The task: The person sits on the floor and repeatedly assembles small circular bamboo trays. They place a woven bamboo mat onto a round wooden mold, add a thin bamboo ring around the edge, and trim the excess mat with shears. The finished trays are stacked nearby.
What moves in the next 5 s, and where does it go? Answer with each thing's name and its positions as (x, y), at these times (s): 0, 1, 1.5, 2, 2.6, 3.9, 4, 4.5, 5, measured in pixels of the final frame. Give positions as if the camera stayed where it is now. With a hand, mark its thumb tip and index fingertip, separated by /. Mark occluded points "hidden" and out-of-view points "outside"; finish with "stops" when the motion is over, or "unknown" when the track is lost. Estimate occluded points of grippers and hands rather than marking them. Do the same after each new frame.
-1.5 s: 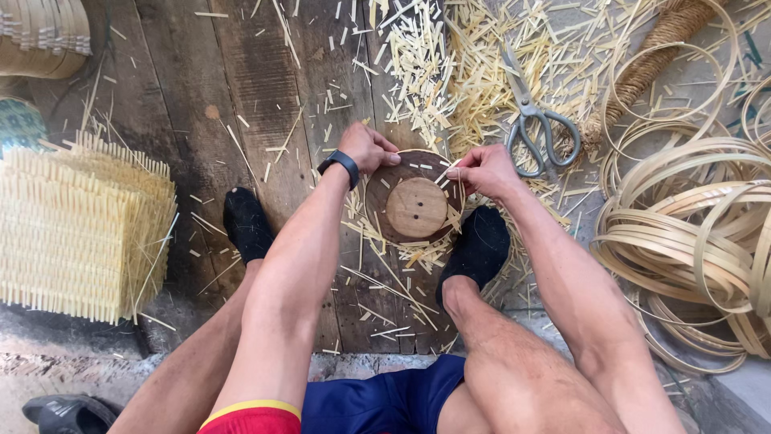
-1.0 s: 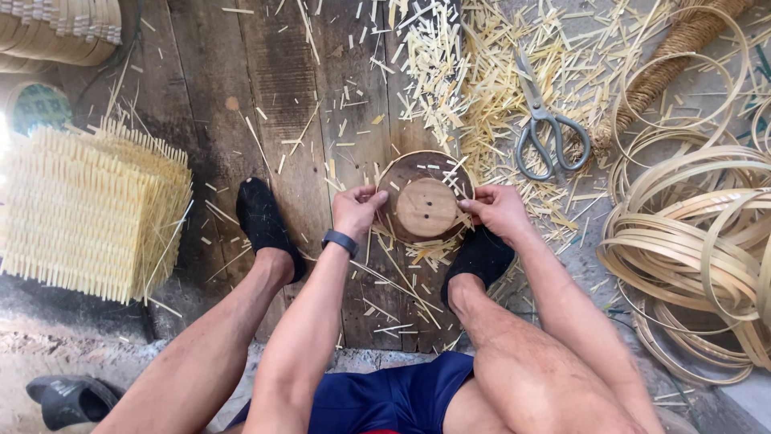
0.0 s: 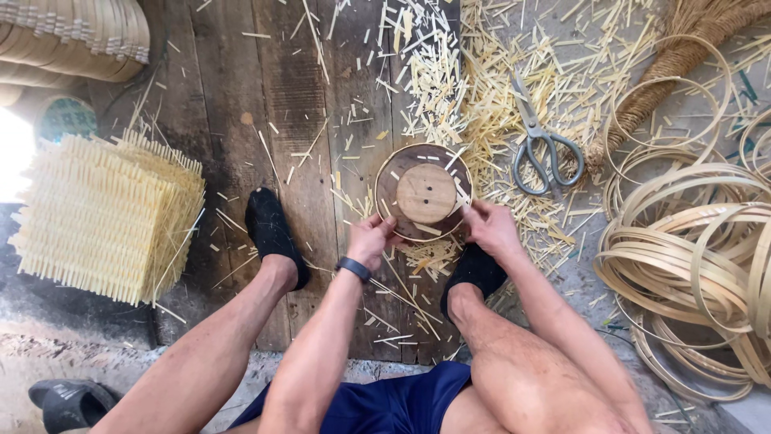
round wooden mold: (423, 193) (492, 191) (478, 201) (405, 171) (403, 160) (401, 165) (400, 164) (411, 180) hidden
round woven bamboo tray: (423, 193) (380, 180) (341, 12) hidden hidden hidden hidden hidden hidden
square woven bamboo mat: hidden hidden hidden hidden (90, 188) (181, 137) (176, 131) (327, 105) (413, 156)
left hand: (393, 216)/(395, 213) (340, 174)/(349, 177) (310, 111)/(312, 114) (373, 164)/(367, 148) (130, 204)/(120, 205) (143, 170)/(133, 166) (136, 165)/(127, 165) (255, 139)/(250, 138) (363, 165)/(342, 149)
right hand: (461, 208)/(466, 205) (536, 183)/(496, 167) (522, 192)/(482, 191) (444, 186)/(439, 183) (452, 193)/(445, 195) (451, 199)/(443, 200) (451, 199)/(443, 199) (489, 163)/(475, 156) (459, 164)/(463, 158)

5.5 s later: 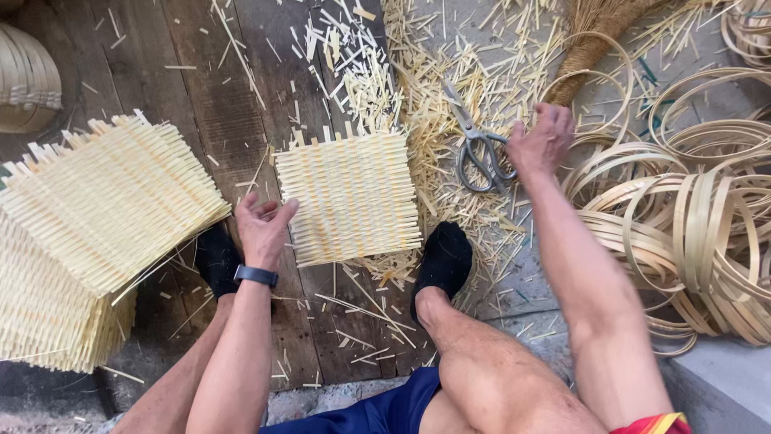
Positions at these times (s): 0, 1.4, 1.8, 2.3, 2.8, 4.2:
thin bamboo ring: (587, 87) (361, 388) (349, 326) (339, 302) (336, 288) (344, 195)
left hand: (294, 205)/(254, 196) (302, 198)/(344, 255) (326, 210)/(324, 242) (278, 200)/(292, 218) (298, 190)/(296, 213) (310, 191)/(303, 178)
right hand: (516, 124)/(538, 108) (352, 247)/(351, 239) (379, 192)/(393, 212) (423, 176)/(405, 208) (416, 178)/(433, 220) (403, 173)/(405, 166)

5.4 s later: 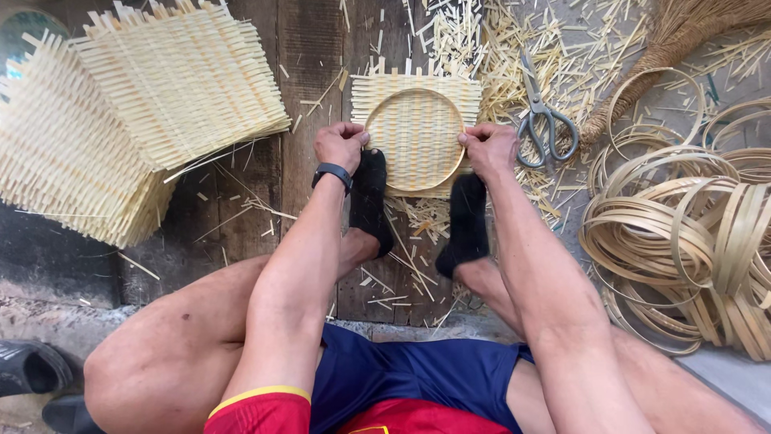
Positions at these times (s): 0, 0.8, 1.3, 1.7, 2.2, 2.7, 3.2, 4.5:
metal shears: (537, 108) (537, 108) (537, 108) (537, 108) (537, 108) (537, 108) (537, 108) (492, 183)
square woven bamboo mat: (416, 135) (432, 122) (422, 137) (416, 144) (416, 152) (408, 155) (404, 125) (410, 125)
thin bamboo ring: (413, 140) (425, 132) (422, 140) (416, 147) (416, 154) (407, 157) (402, 126) (411, 131)
left hand: (366, 135)/(361, 131) (420, 88)/(417, 84) (417, 90)/(416, 97) (414, 93)/(405, 101) (411, 100)/(400, 101) (371, 124)/(373, 133) (387, 110)/(372, 93) (442, 149)/(409, 102)
right hand: (461, 137)/(467, 130) (403, 162)/(403, 123) (431, 97)/(435, 87) (441, 99)/(440, 107) (435, 89)/(436, 111) (377, 110)/(404, 118) (565, 88)/(584, 84) (485, 200)/(514, 184)

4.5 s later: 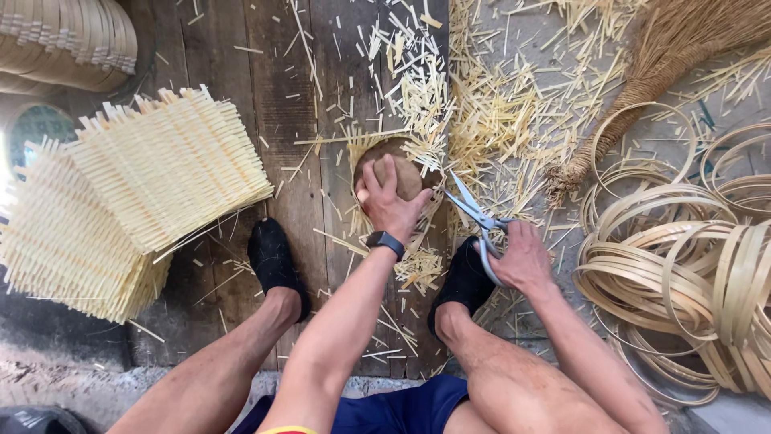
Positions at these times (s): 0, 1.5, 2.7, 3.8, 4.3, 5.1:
round wooden mold: (395, 181) (406, 192) (405, 203) stops
metal shears: (485, 223) (481, 188) (478, 189) (468, 186) (475, 186) (534, 153)
square woven bamboo mat: (392, 178) (403, 192) (401, 203) hidden hidden hidden
thin bamboo ring: (395, 181) (404, 194) (405, 203) stops
left hand: (429, 195)/(389, 154) (429, 215)/(397, 161) (430, 230)/(400, 176) (426, 241)/(419, 184) (410, 242)/(430, 198) (414, 244)/(432, 201)
right hand: (476, 244)/(507, 225) (493, 199)/(506, 194) (496, 190)/(508, 186) (491, 197)/(501, 187) (496, 196)/(509, 194) (529, 172)/(545, 167)

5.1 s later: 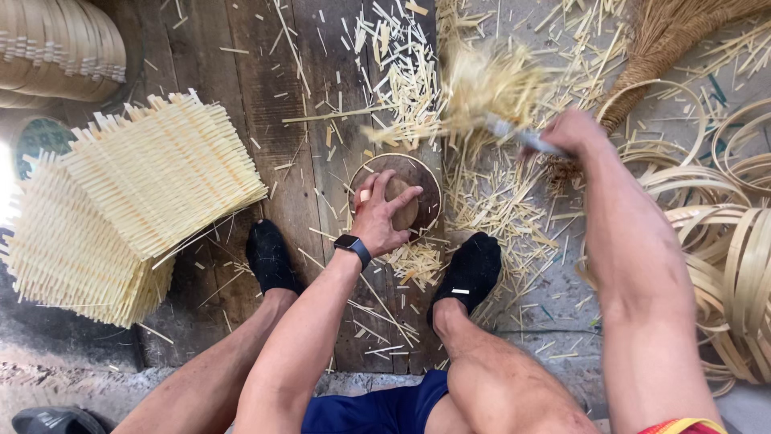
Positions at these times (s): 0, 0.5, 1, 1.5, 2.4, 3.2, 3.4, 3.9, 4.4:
round wooden mold: (396, 198) (398, 198) (398, 197) (411, 204) (410, 195) (418, 191) (418, 190) (424, 189) (438, 217)
metal shears: (525, 137) (461, 168) (515, 136) (507, 137) stops
square woven bamboo mat: hidden hidden hidden hidden hidden (414, 182) (416, 180) (422, 179) (386, 199)
thin bamboo ring: (396, 198) (398, 198) (398, 196) (411, 202) (410, 195) (414, 182) (416, 180) (422, 179) (386, 199)
left hand: (404, 239)/(419, 194) (404, 237)/(422, 192) (384, 160)/(376, 151) (414, 161)/(410, 154) (369, 209)/(373, 208) (387, 221)/(380, 193) (385, 210)/(380, 187) (402, 199)/(402, 174) (346, 185)/(345, 196)
right hand: (522, 157)/(540, 151) (462, 182)/(473, 173) (495, 175)/(525, 153) (451, 194)/(452, 194) (446, 223)/(446, 210) (413, 216)/(445, 182) (409, 215)/(441, 184) (413, 216)/(441, 189) (458, 235)/(442, 204)

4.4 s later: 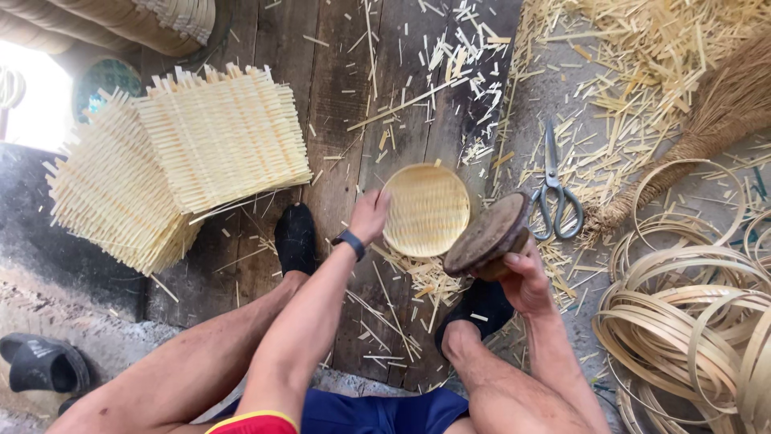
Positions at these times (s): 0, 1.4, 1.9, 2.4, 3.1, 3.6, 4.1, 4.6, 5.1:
round wooden mold: (490, 236) (432, 197) hidden hidden hidden hidden hidden hidden hidden
square woven bamboo mat: (220, 137) (217, 124) (419, 191) (437, 197) (451, 208) stops
thin bamboo ring: (689, 211) (689, 211) (689, 211) (689, 211) (706, 199) (556, 259) outside (438, 343) (436, 316)
left hand: (391, 187)/(384, 197) (266, 172)/(257, 160) (415, 236)/(435, 224) (391, 198)/(383, 186) (381, 176)/(359, 156) (457, 155)/(478, 149) (432, 211)/(476, 272) (393, 193)/(432, 201) (418, 196)/(401, 222)
right hand: (510, 258)/(494, 226) (471, 236)/(464, 235) (505, 215)/(484, 214) (475, 216)/(481, 206) (637, 209)/(642, 200) (618, 251)/(605, 226) (465, 290)/(471, 287) (492, 240)/(507, 208) (530, 213)/(536, 250)

